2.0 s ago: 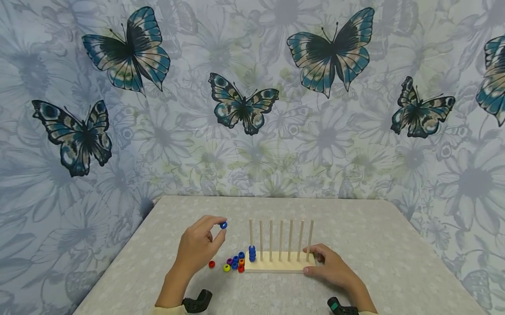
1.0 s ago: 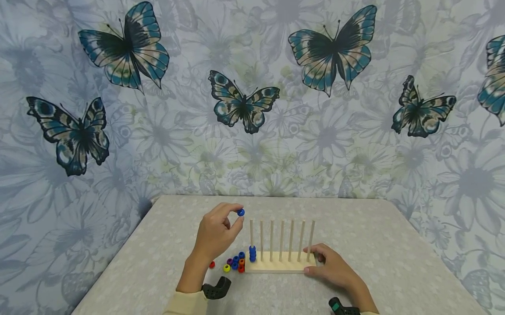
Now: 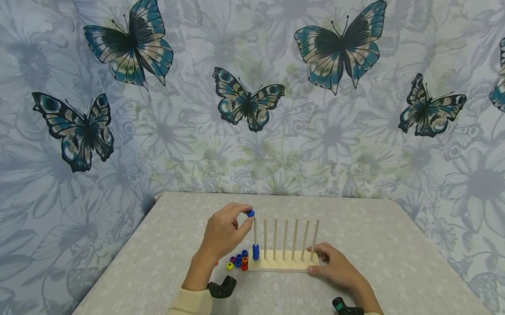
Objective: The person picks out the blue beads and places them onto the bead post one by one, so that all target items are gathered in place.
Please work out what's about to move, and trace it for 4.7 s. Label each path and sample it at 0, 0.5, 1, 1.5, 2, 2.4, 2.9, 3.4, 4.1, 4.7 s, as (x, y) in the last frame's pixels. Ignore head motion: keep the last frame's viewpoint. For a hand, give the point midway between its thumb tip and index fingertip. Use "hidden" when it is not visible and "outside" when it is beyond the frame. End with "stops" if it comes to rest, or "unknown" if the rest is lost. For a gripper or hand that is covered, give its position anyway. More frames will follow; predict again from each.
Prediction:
blue bead: (251, 214) (254, 216) (256, 216) (255, 217) (255, 218) (256, 220) (256, 220) (256, 244) stops

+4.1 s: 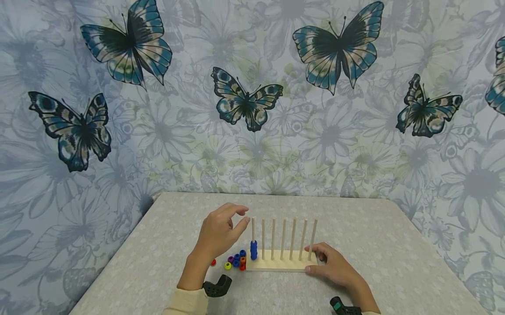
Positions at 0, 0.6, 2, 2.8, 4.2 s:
left hand: (243, 215) (241, 214) (230, 235) (228, 240) (230, 261)

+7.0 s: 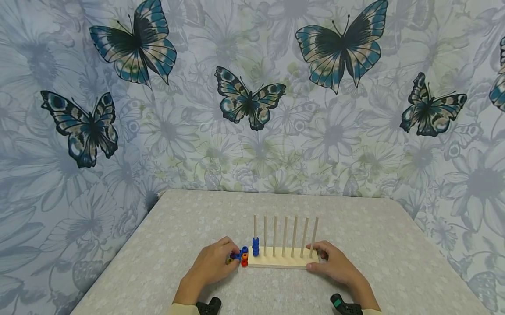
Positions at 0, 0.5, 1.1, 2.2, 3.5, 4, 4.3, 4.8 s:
blue bead: (238, 256) (237, 251) (235, 245) (237, 229) (248, 211) (251, 211) stops
left hand: (233, 257) (232, 253) (230, 246) (231, 231) (243, 213) (246, 213) stops

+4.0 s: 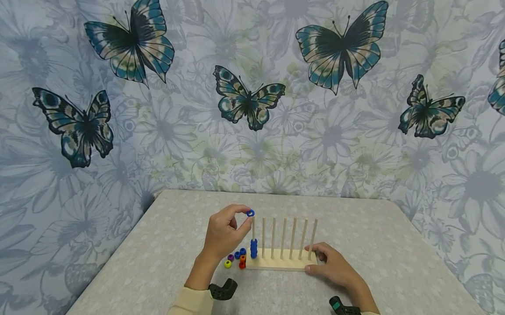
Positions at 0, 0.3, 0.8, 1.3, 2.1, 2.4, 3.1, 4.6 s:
blue bead: (250, 213) (251, 214) (253, 214) (253, 215) (253, 217) (254, 218) (254, 238) (254, 238)
left hand: (245, 215) (246, 215) (248, 216) (248, 216) (248, 218) (248, 219) (246, 217) (233, 226)

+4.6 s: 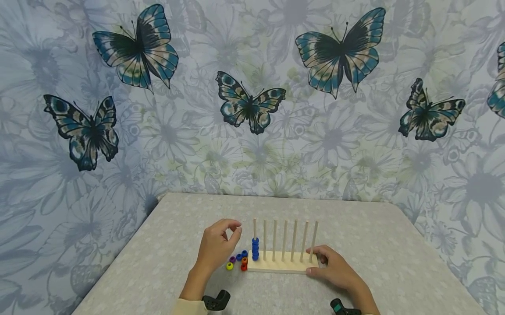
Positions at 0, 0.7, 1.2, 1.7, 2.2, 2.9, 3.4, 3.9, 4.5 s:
left hand: (235, 228) (233, 233) (233, 237) (234, 242) (235, 251) (235, 256) stops

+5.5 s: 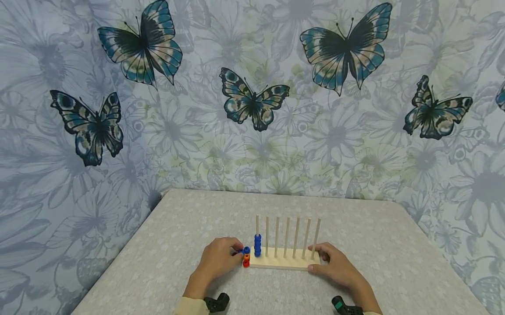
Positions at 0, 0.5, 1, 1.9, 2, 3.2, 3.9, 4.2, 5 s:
blue bead: (241, 251) (239, 245) (237, 241) (238, 235) (237, 232) (246, 207) (255, 210) stops
left hand: (237, 251) (235, 246) (233, 242) (234, 234) (233, 231) (242, 207) (251, 210) stops

